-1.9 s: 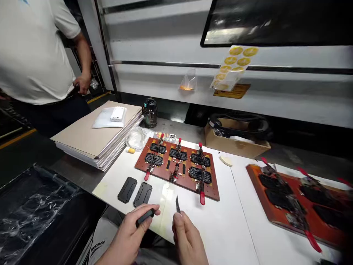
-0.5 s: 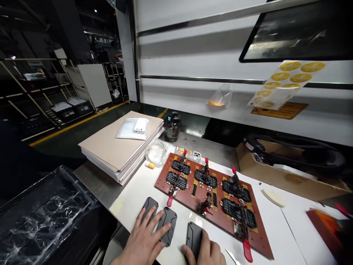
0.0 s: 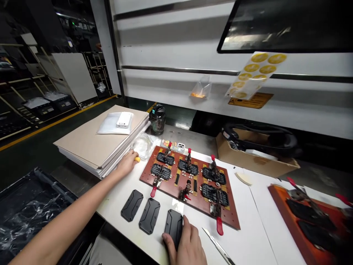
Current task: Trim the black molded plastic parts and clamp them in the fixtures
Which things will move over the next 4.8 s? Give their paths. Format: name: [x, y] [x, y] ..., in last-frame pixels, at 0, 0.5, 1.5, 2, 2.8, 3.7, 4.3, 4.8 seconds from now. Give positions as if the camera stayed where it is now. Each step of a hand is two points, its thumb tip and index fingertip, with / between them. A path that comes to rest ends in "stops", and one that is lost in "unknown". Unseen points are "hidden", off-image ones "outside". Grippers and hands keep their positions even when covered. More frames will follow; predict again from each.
black molded plastic cover: [173, 228] [177, 229] [178, 234] [177, 238] [177, 237] [178, 239] [177, 238] [192, 238]
yellow and white dauber: [136, 158] [146, 177] [177, 238] [181, 234] [187, 237] [195, 222] [186, 261] outside
left hand: [138, 159]/[140, 156] outside/[176, 250] [177, 259]/[185, 212] [177, 262]/[184, 213] [175, 262]/[183, 214] [176, 261]/[185, 214] outside/[184, 216] [157, 235]/[163, 212]

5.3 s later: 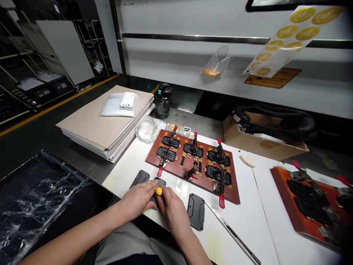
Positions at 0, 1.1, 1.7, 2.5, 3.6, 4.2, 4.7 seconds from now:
black molded plastic cover: [140, 179] [140, 179] [140, 179] [140, 179] [138, 185] [137, 186] [136, 189]
black molded plastic cover: [158, 188] [157, 197] [157, 200] [158, 201] [161, 191] stops
yellow and white dauber: [159, 191] [168, 188] [163, 195] [167, 197] [142, 184] [140, 182] [141, 181]
left hand: [156, 204]/[163, 187] [154, 213]/[162, 194] [155, 214]/[162, 194] [155, 214]/[162, 195] [135, 197]/[141, 171] stops
right hand: [161, 199]/[158, 195] [167, 197]/[165, 193] [165, 205]/[161, 198] [166, 203]/[164, 200] [141, 187]/[140, 184] [143, 189]/[140, 187] [141, 184]/[141, 184]

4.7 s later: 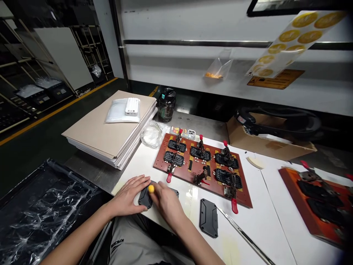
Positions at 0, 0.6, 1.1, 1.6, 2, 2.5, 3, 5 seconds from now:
yellow and white dauber: [151, 189] [155, 188] [151, 208] [156, 194] [154, 210] [155, 186] [155, 194] [166, 162]
left hand: [144, 207]/[152, 181] [145, 209]/[152, 183] [145, 208]/[152, 184] [145, 208]/[152, 184] [145, 209]/[152, 184] [145, 208]/[152, 183] [144, 209]/[152, 183] [160, 213]/[149, 192]
right hand: [152, 193]/[151, 192] [154, 196]/[152, 191] [153, 204]/[151, 202] [156, 203]/[154, 200] [155, 205]/[152, 202] [157, 193]/[153, 186] [158, 197]/[154, 192] unknown

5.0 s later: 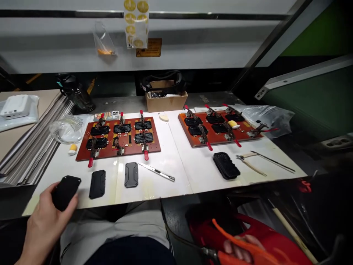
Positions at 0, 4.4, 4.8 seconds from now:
black molded plastic cover: [66, 192] [65, 187] [59, 183]
black molded plastic cover: [131, 174] [123, 184] [118, 177]
left hand: [77, 197]/[60, 186] [129, 184]/[114, 169] [64, 194]/[58, 183]

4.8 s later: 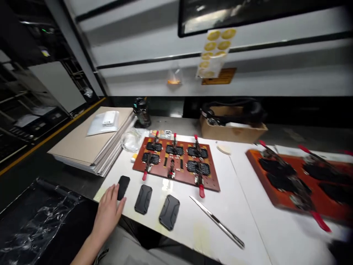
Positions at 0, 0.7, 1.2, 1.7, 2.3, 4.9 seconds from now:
black molded plastic cover: [122, 187] [112, 185] [112, 185] [112, 185] [112, 185] outside
small clear plastic bag: hidden [119, 140] [103, 191] [102, 193] [100, 199] outside
left hand: [123, 197]/[119, 185] [128, 139]/[128, 140] [101, 182]/[109, 187] [97, 189]/[103, 187] [96, 193]/[98, 200] outside

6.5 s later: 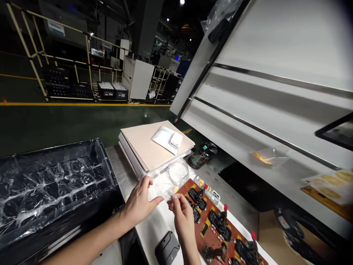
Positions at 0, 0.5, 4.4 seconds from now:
small clear plastic bag: [164, 191] [160, 201] hidden
left hand: [161, 196]/[157, 186] [156, 211]/[160, 216] [57, 193]/[54, 196]
right hand: [173, 194]/[171, 201] [170, 209]/[170, 205] [156, 165]/[152, 160]

